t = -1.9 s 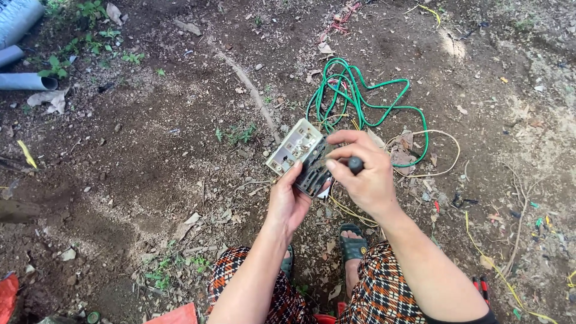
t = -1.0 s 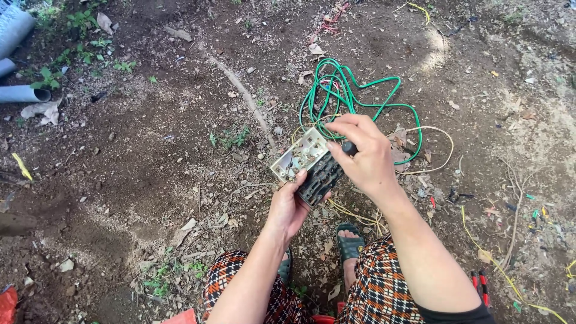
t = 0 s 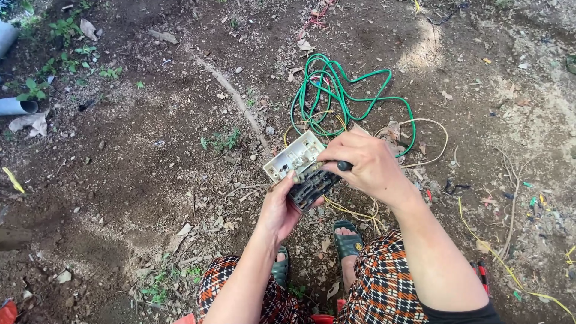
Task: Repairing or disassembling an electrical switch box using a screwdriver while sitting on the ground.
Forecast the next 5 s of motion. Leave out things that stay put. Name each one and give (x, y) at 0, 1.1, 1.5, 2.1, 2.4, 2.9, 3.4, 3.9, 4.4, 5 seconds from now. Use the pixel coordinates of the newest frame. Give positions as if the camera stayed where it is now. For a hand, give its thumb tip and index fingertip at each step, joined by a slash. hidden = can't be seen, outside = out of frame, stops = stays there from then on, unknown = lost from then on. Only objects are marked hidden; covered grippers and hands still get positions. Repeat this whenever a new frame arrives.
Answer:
opened cream and black socket box: (303, 171) (298, 169) (295, 170) (292, 169) (291, 168) (291, 168) (298, 173) (297, 179) (304, 180) (304, 185)
black-handled screwdriver: (342, 166) (334, 165) (332, 165) (337, 152) (331, 155) (330, 157) (331, 159) (315, 174) (326, 168) (318, 172)
left hand: (292, 172)/(307, 172) (283, 167)/(302, 168) (279, 167)/(298, 170) (276, 165)/(294, 169) (277, 165)/(293, 169) (280, 165)/(293, 171) (284, 167)/(303, 171) (294, 170)/(307, 179) (295, 170)/(310, 179) (298, 174)/(311, 183)
right hand: (323, 162)/(320, 159) (325, 163)/(325, 161) (321, 167)/(321, 165) (318, 159)/(317, 146) (312, 168)/(314, 155) (311, 172)/(312, 157) (316, 157)/(312, 150) (305, 172)/(304, 170) (314, 165)/(315, 166) (310, 175)/(308, 170)

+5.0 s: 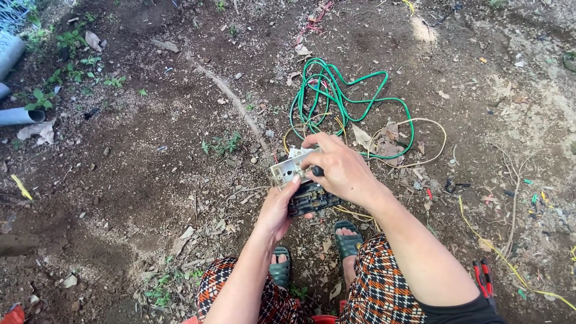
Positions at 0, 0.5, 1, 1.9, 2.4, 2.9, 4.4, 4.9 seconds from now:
opened cream and black socket box: (304, 184) (306, 181) (284, 167) (282, 170) (278, 171) (280, 169) (257, 177) (256, 175)
black-handled screwdriver: (317, 171) (332, 160) (325, 180) (317, 186) (315, 184) (336, 160) (335, 154) (328, 143)
left hand: (297, 174)/(311, 183) (296, 174)/(310, 183) (263, 162)/(285, 169) (263, 163)/(283, 171) (260, 166)/(279, 172) (259, 163)/(279, 170) (235, 176)/(259, 178) (243, 177)/(259, 178)
right hand: (309, 175)/(307, 169) (314, 158)/(314, 156) (306, 174)/(307, 176) (304, 176)/(305, 177) (301, 176)/(301, 179) (318, 163)/(314, 154) (326, 128)/(319, 133) (315, 149)/(323, 130)

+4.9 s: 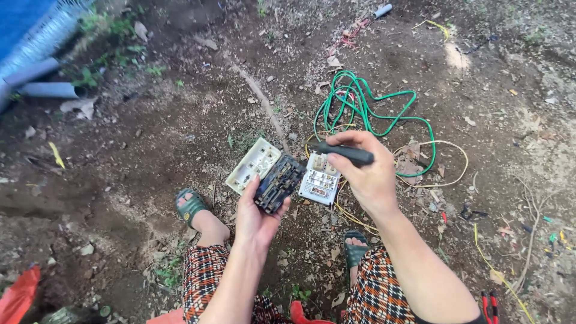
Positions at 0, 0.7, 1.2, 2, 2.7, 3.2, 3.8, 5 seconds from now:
opened cream and black socket box: (266, 175) (273, 165) (272, 166) (269, 166) (260, 170) (268, 172) (276, 172) (280, 175)
black-handled screwdriver: (340, 152) (330, 172) (325, 171) (315, 155) (299, 154) (326, 146) (323, 147) (344, 159)
left hand: (254, 175)/(268, 178) (260, 167)/(276, 167) (259, 168)/(274, 168) (257, 170)/(271, 170) (247, 174)/(264, 172) (253, 175)/(270, 174) (261, 175)/(280, 173) (268, 178)/(281, 179)
right hand: (327, 156)/(336, 139) (317, 166)/(333, 168) (313, 162)/(326, 165) (308, 157)/(315, 148) (293, 164)/(296, 136) (324, 140)/(344, 130) (325, 141)/(342, 132) (383, 145)/(368, 126)

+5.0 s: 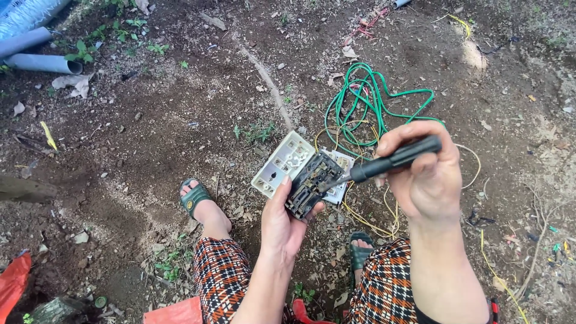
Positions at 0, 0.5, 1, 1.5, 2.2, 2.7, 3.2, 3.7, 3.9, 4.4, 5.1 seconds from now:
opened cream and black socket box: (298, 175) (295, 175) (302, 166) (326, 146) (329, 147) (330, 149) (327, 149) stops
black-handled screwdriver: (380, 167) (371, 141) (415, 151) (404, 156) (404, 149) (403, 151) (398, 152) (396, 149) (392, 152) (389, 147) (396, 147)
left hand: (286, 177)/(298, 179) (281, 176)/(295, 179) (281, 164)/(300, 169) (312, 142)/(326, 148) (314, 143)/(328, 150) (316, 146)/(329, 151) (313, 147)/(326, 151) stops
right hand: (430, 156)/(408, 132) (396, 122)/(396, 116) (445, 144)/(447, 138) (401, 160)/(414, 145) (390, 153)/(405, 141) (390, 154)/(406, 141) (386, 154)/(401, 143) (385, 148)/(403, 141) (379, 152)/(392, 140) (382, 151)/(401, 130) (388, 149)/(404, 131)

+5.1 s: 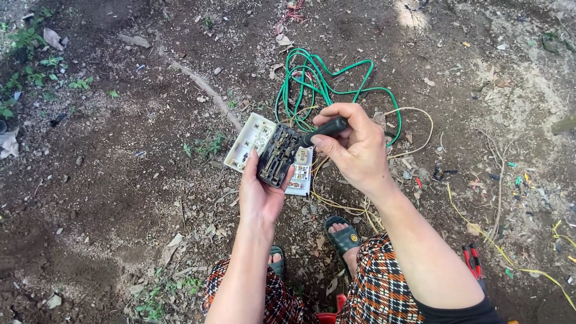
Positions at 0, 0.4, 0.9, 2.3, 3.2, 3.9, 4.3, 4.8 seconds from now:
opened cream and black socket box: (265, 149) (265, 150) (263, 151) (254, 154) (218, 171) (259, 202) (278, 185) (280, 168)
black-handled screwdriver: (321, 131) (315, 141) (314, 136) (293, 158) (315, 146) (294, 180) (315, 174) (314, 179)
left hand: (250, 151)/(267, 151) (250, 151)/(267, 152) (249, 151)/(265, 153) (242, 154)/(257, 155) (206, 167)/(224, 171) (253, 199)/(258, 206) (270, 185)/(270, 192) (273, 177)/(271, 174)
right hand: (314, 135)/(325, 113) (313, 141)/(323, 110) (315, 135)/(322, 120) (297, 155)/(301, 143) (345, 141)/(360, 127) (304, 179)/(305, 170) (325, 175)/(327, 169) (322, 179)/(323, 173)

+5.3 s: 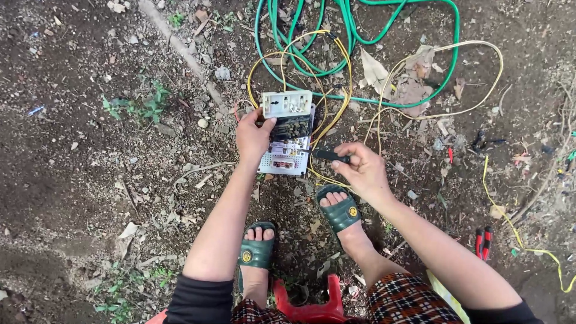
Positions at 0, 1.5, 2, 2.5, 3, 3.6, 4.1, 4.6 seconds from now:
black-handled screwdriver: (322, 154) (319, 164) (323, 167) (321, 171) (318, 172) (318, 175) (318, 174) (318, 171)
left hand: (274, 122)/(263, 111) (267, 202)/(266, 189) (258, 235)/(258, 222) (277, 228)/(282, 217) (271, 273)/(266, 267) (272, 268)/(269, 263) stops
right hand: (337, 162)/(341, 153) (330, 180)/(327, 163) (333, 183)/(330, 165) (329, 184)/(327, 170) (329, 184)/(325, 168) (329, 185)/(325, 170) (328, 182)/(326, 170) (327, 177)/(325, 166)

